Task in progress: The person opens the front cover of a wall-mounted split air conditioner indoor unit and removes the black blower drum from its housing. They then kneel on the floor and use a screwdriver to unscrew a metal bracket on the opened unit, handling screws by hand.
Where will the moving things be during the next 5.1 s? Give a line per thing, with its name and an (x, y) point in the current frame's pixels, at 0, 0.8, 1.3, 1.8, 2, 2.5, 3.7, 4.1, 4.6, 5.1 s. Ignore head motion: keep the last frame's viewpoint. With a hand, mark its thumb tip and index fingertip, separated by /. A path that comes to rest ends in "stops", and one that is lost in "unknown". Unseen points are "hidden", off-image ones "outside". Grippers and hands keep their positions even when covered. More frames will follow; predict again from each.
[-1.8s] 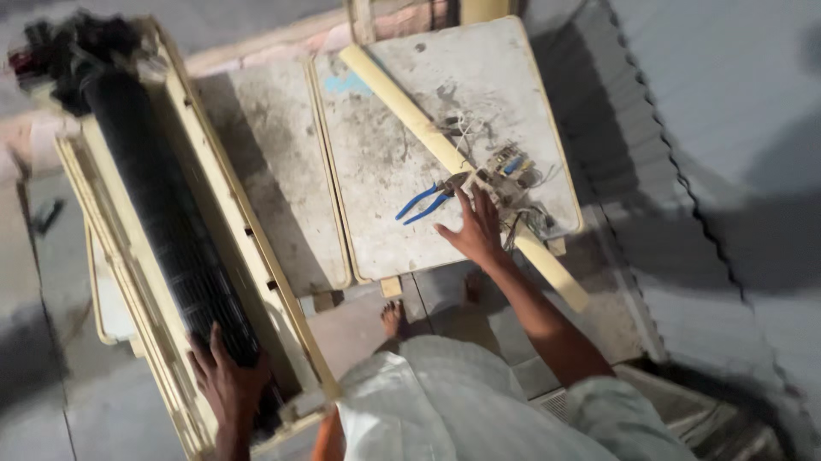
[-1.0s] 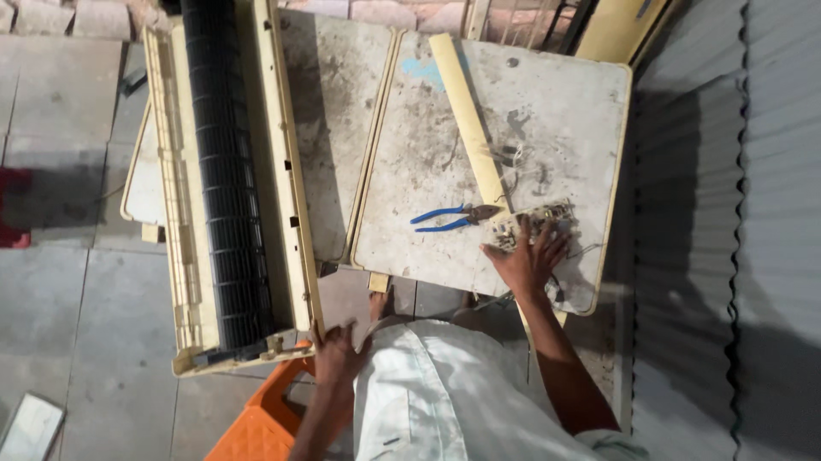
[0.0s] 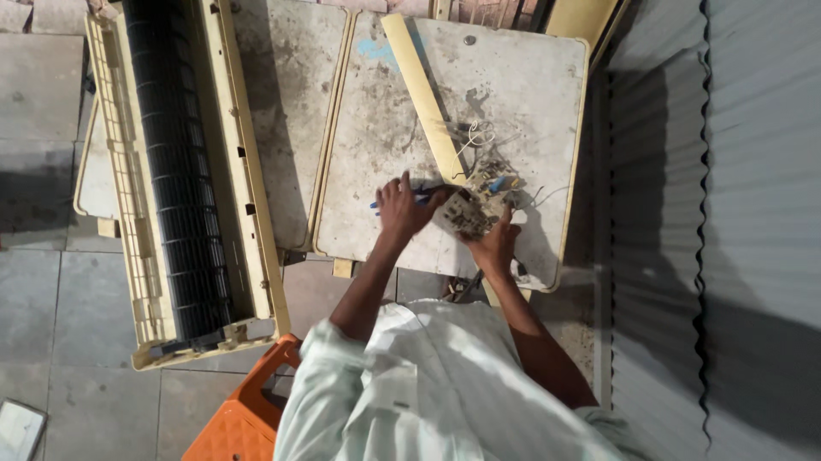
circuit board with wires: (477, 209) (512, 201) (513, 200) (505, 208) (479, 243) outside outside outside outside outside
long cream louver strip: (449, 166) (461, 176) (465, 176) (445, 167) (413, 174) (278, 344) outside outside outside outside
blue-handled pliers: (417, 199) (465, 242) (472, 244) (478, 260) (463, 297) outside outside outside outside outside
left hand: (446, 194)/(405, 166) (478, 151)/(441, 169) (473, 157)/(458, 180) (454, 183)/(463, 198) (432, 216)/(440, 210) (299, 443)/(312, 413) outside outside outside outside
right hand: (456, 235)/(511, 200) (484, 211)/(526, 184) (490, 218)/(531, 181) (505, 244)/(540, 191) (500, 272)/(524, 206) (399, 382)/(347, 335) outside outside outside outside

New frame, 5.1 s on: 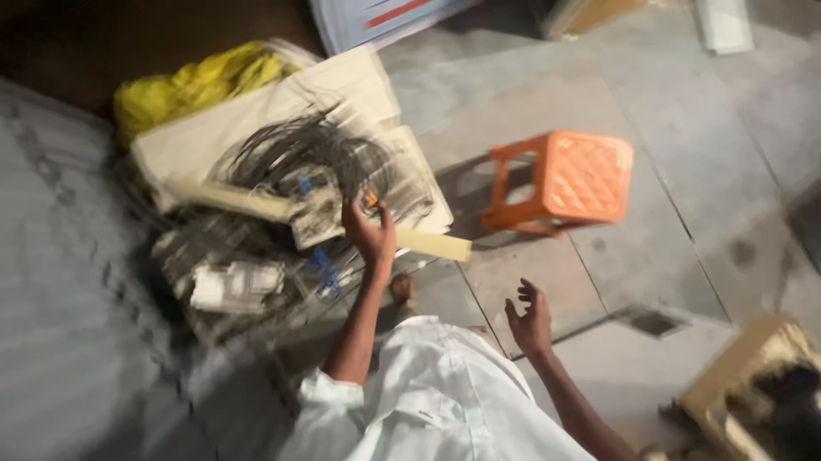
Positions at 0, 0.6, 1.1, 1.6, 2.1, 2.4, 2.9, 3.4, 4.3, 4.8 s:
cream AC housing with black blower drum: (763, 397) (763, 397) (763, 397) outside outside outside outside outside outside outside
left hand: (383, 200)/(359, 188) (617, 366)/(619, 354) (713, 350)/(683, 332) (739, 328)/(724, 337) (706, 329)/(695, 333) (682, 327)/(673, 331) (643, 368)/(643, 372) (606, 394)/(604, 395) (593, 432)/(603, 431) (623, 422)/(602, 388)
right hand: (506, 298)/(522, 274) (613, 432)/(632, 438) outside outside outside outside outside outside outside outside

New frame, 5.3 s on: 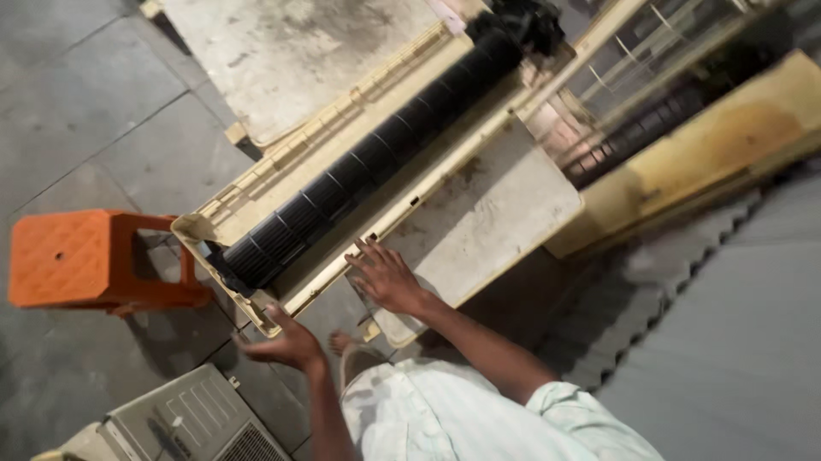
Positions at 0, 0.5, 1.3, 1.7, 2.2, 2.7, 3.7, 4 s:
cream AC housing with black blower drum: (372, 160) (386, 147) (424, 123) (435, 147) (465, 192) (468, 213) (329, 290) (329, 290)
left hand: (272, 304)/(236, 333) (276, 304)/(249, 337) (263, 305)/(255, 285) (270, 329)/(261, 316) (289, 369)/(279, 347) (384, 307)/(361, 308) (312, 394)/(306, 378) (244, 355)/(245, 333)
right hand: (355, 280)/(346, 253) (440, 187)/(446, 161) (507, 84)/(508, 82) (530, 106)/(533, 110) (558, 174)/(561, 176) (443, 214)/(438, 191) (394, 297)/(406, 287) (386, 269)/(406, 281)

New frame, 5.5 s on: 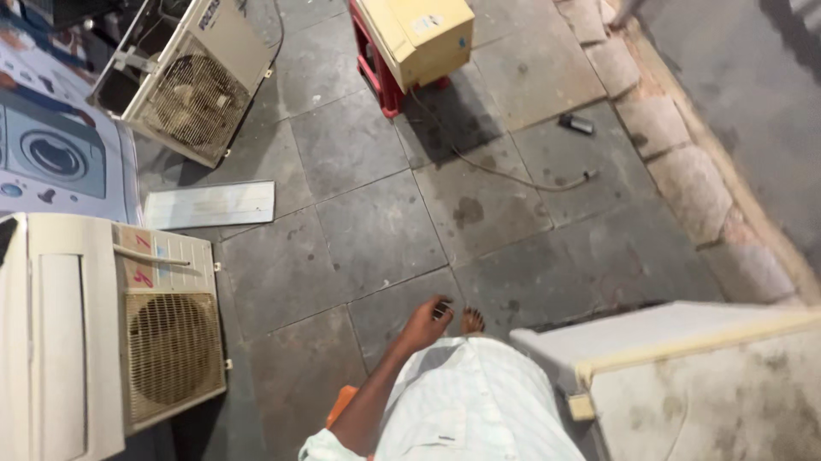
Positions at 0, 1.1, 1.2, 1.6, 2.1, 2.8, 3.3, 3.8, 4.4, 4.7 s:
yellowed Voltas AC indoor unit: (417, 26) (417, 26) (417, 26) (417, 26) (401, 56) (371, 95) (371, 97) (347, 90) (359, 84) (379, 87)
left hand: (453, 309)/(453, 297) (360, 54)/(364, 56) (354, 32)/(359, 38) outside outside outside outside outside outside outside
right hand: (742, 416)/(757, 441) (383, 44)/(385, 47) (383, 19)/(384, 23) outside outside (431, 6)/(428, 29) (432, 10)/(429, 37) (428, 4)/(425, 33) outside/(453, 7) (447, 29)/(455, 63)

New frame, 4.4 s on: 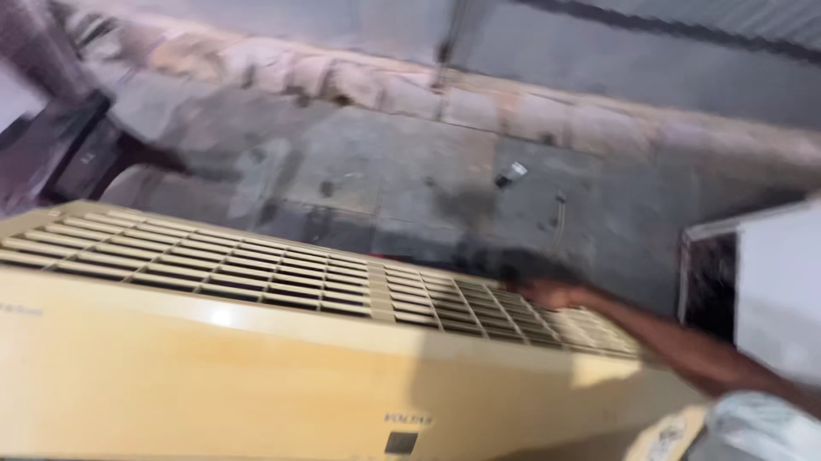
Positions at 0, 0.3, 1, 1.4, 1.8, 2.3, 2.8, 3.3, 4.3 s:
yellowed Voltas AC indoor unit: (359, 365) (411, 372) (632, 337) (748, 330) outside outside outside outside outside
left hand: (288, 370)/(310, 353) (360, 366)/(381, 356) (622, 288)/(622, 294) (759, 259)/(746, 273) outside outside outside outside outside
right hand: (497, 285)/(492, 277) (612, 341)/(599, 331) outside outside outside outside outside outside outside

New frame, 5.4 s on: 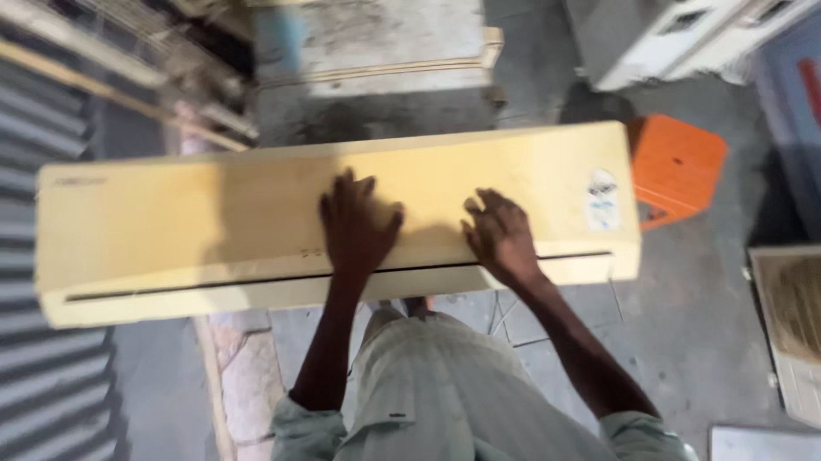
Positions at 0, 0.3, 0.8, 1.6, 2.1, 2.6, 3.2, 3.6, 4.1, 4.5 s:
yellowed Voltas AC indoor unit: (346, 224) (347, 221) (357, 216) (430, 217) (430, 238) (419, 228) (360, 241) (382, 195) (386, 153) (388, 148)
left hand: (400, 209)/(371, 180) (396, 205)/(373, 181) (385, 203)/(367, 184) (536, 242)/(520, 219) (530, 239)/(517, 221) (536, 238)/(522, 222) (503, 280)/(479, 287) (520, 196)/(501, 217) (521, 129)/(503, 161) (528, 145)/(487, 162)
right hand: (466, 228)/(469, 208) (488, 304)/(501, 279) (551, 357)/(557, 342) (636, 266)/(621, 266) (619, 272)/(602, 273) (584, 207)/(566, 213) (547, 175)/(528, 195) (525, 105)/(510, 129) (496, 55)/(483, 78) outside

